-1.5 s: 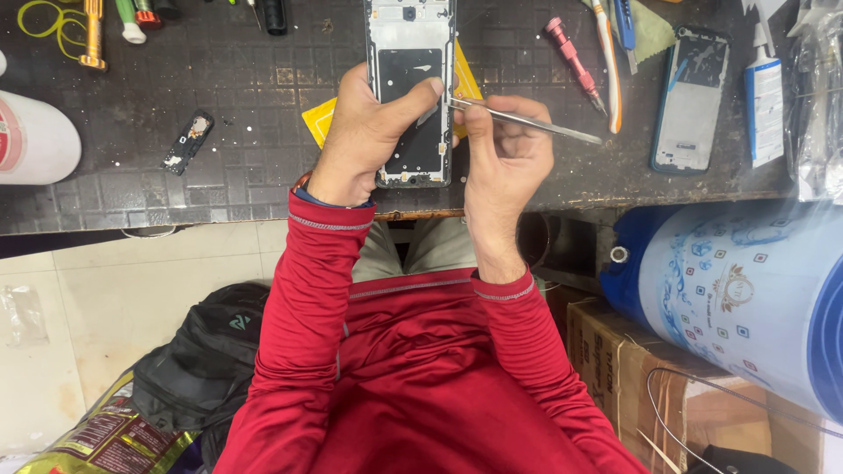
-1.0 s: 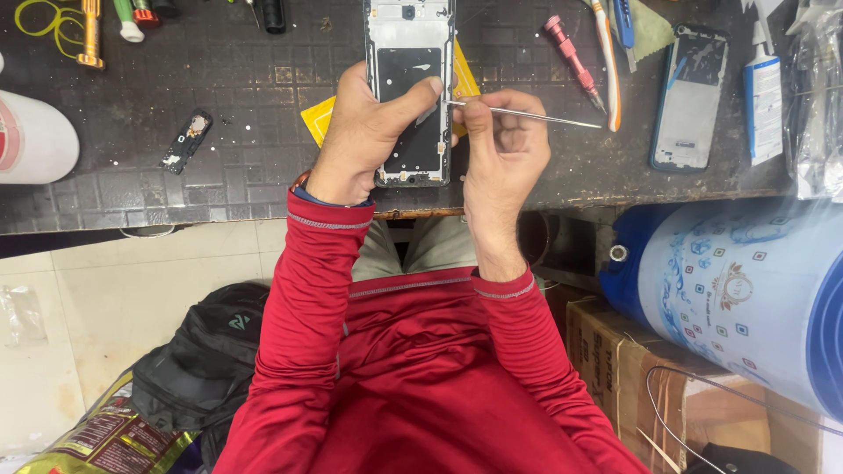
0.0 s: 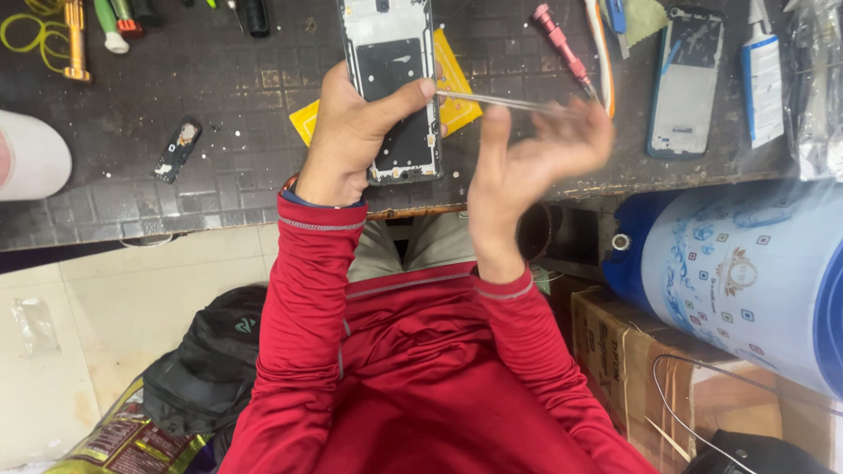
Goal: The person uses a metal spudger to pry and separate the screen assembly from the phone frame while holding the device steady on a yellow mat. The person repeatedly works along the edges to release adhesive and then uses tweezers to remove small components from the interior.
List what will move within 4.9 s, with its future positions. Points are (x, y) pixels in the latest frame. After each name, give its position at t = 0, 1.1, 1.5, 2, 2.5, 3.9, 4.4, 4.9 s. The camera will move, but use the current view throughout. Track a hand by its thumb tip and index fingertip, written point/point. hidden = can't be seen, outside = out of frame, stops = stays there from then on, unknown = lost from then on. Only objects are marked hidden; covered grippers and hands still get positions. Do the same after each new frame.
metal tweezers: (511, 103) (426, 102) (426, 103) (428, 103) (435, 102) (442, 97) stops
left hand: (429, 88)/(425, 66) (400, 89)/(405, 71) (400, 90)/(408, 70) (400, 90)/(407, 71) (405, 89)/(412, 70) (409, 88)/(416, 71) stops
right hand: (487, 104)/(584, 91) (459, 110)/(437, 91) (452, 111)/(440, 94) (453, 113)/(445, 101) (455, 116)/(449, 100) (463, 108)/(464, 97) (467, 107)/(469, 97) (474, 104)/(475, 96)

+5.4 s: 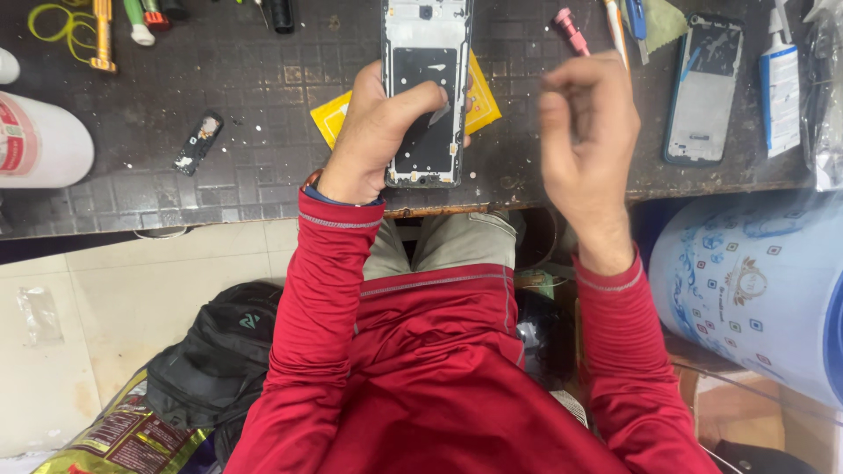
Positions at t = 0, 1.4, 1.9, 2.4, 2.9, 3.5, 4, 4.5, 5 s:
metal tweezers: hidden hidden hidden hidden hidden hidden (587, 59) (554, 106) (525, 107)
left hand: (438, 94)/(454, 76) (445, 99)/(462, 81) (447, 100)/(461, 82) (449, 100)/(463, 83) (444, 100)/(459, 82) (440, 94)/(454, 75) (442, 88)/(458, 70) (431, 76)/(440, 60) (436, 72)/(442, 59)
right hand: (546, 92)/(554, 85) (532, 144)/(528, 140) (536, 154)/(529, 169) (520, 156)/(513, 159) (514, 162)/(501, 176) (566, 128)/(540, 133) (634, 100)/(617, 86) (509, 110)/(534, 91) (480, 90)/(508, 92)

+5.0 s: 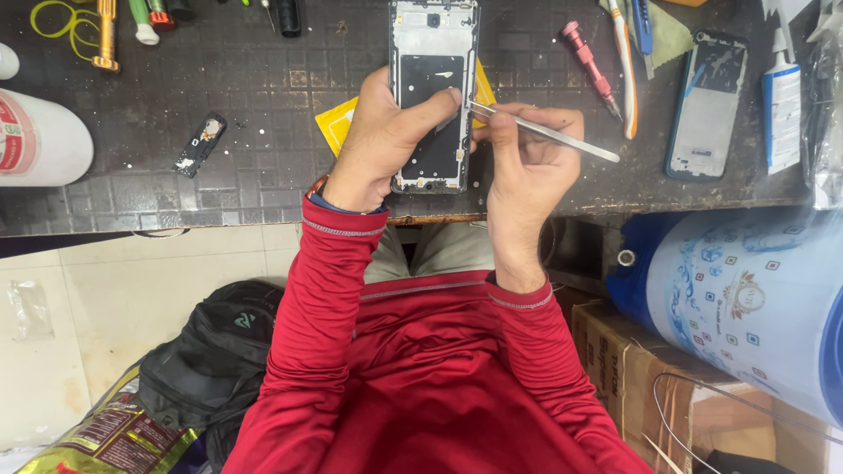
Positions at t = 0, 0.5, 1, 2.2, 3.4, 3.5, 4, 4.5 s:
metal tweezers: (544, 132) (540, 140) (547, 137) (548, 149) (546, 163) (545, 161) stops
right hand: (499, 113)/(526, 115) (496, 118)/(524, 124) (501, 117)/(529, 123) (502, 126)/(529, 135) (497, 136)/(525, 143) (498, 134)/(526, 142) stops

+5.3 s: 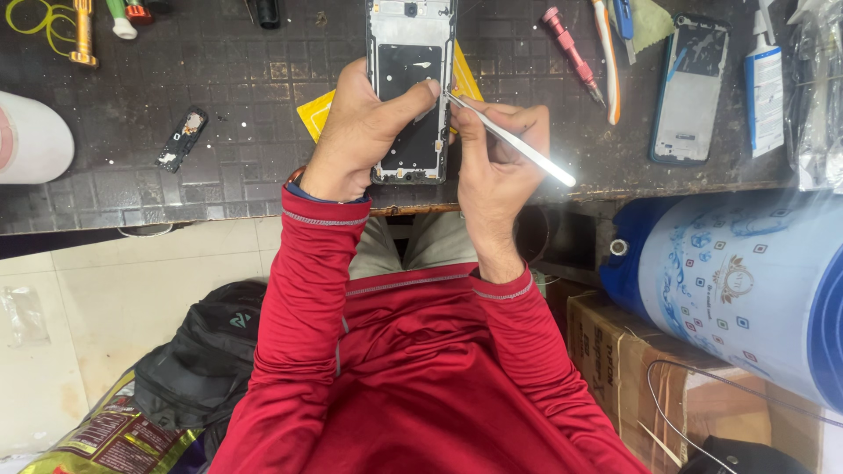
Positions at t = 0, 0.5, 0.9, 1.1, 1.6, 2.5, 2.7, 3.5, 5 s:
metal tweezers: (512, 140) (520, 133) (517, 132) (525, 128) (519, 138) stops

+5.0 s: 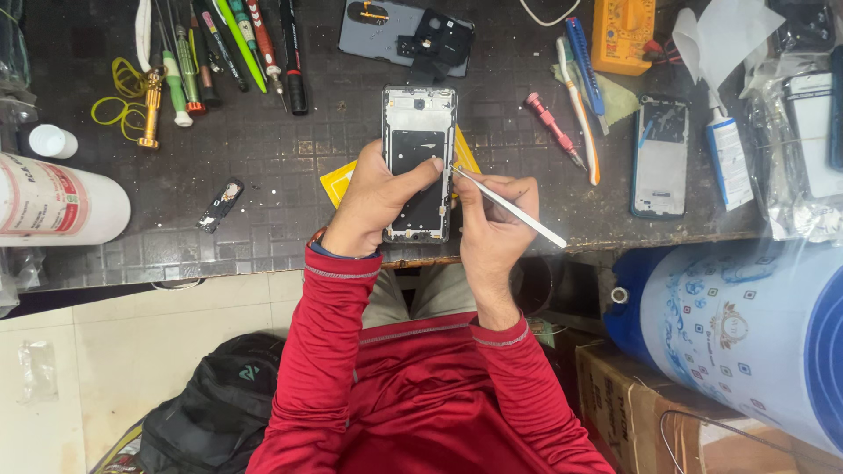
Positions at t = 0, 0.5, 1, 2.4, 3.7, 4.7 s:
opened phone frame: (418, 163) (415, 163) (407, 177) (402, 185) (391, 178) (365, 171)
metal tweezers: (510, 207) (509, 204) (528, 226) (513, 223) (475, 201) (435, 225)
flat yellow packet used as mat: (400, 179) (400, 179) (400, 179) (401, 183) (384, 173) (384, 173)
left hand: (437, 163)/(441, 149) (434, 164)/(438, 153) (428, 171)/(425, 151) (413, 179)/(368, 159) (405, 189)/(373, 157) (383, 184)/(359, 136)
right hand: (465, 180)/(488, 188) (461, 177)/(483, 186) (488, 197)/(504, 198) (516, 227)/(499, 233) (445, 247)/(465, 197) (411, 204)/(409, 193)

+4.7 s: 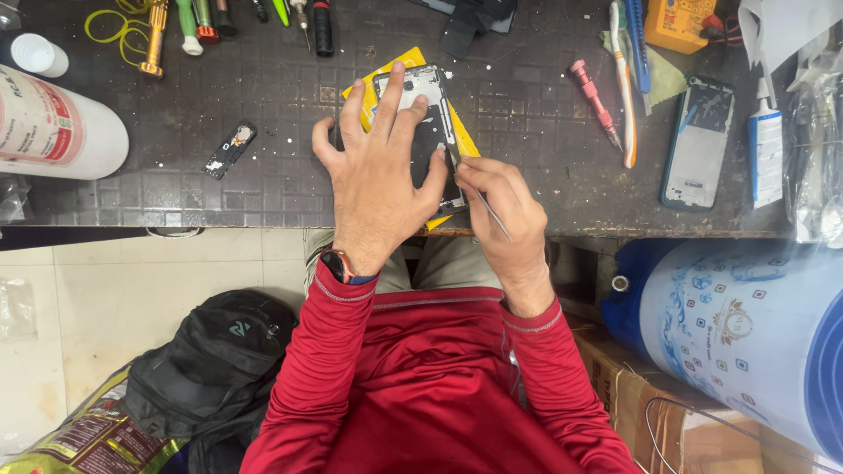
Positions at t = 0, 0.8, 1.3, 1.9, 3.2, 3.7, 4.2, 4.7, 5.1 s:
opened phone frame: (419, 140) (421, 141) (423, 144) (420, 141) (437, 148) (419, 155) (417, 167) (410, 158) (398, 144)
metal tweezers: (486, 204) (487, 203) (487, 205) (486, 209) (735, 82) (692, 139) stops
blue utility knife: (639, 42) (639, 42) (639, 42) (639, 42) (639, 42) (689, 68) (623, 95) (563, 120) (519, 139)
left hand: (436, 156)/(417, 102) (440, 157)/(422, 102) (441, 161)/(423, 107) (438, 161)/(420, 105) (451, 163)/(413, 85) (436, 168)/(380, 92) (457, 211)/(392, 116) (450, 206)/(388, 108) (440, 199)/(363, 106)
right hand: (463, 180)/(466, 168) (467, 174)/(465, 163) (466, 174)/(467, 164) (468, 177)/(464, 167) (659, 109)/(678, 109) (790, 104)/(766, 106) (577, 150)/(560, 147) (507, 126)/(493, 111) (489, 139)/(490, 118)

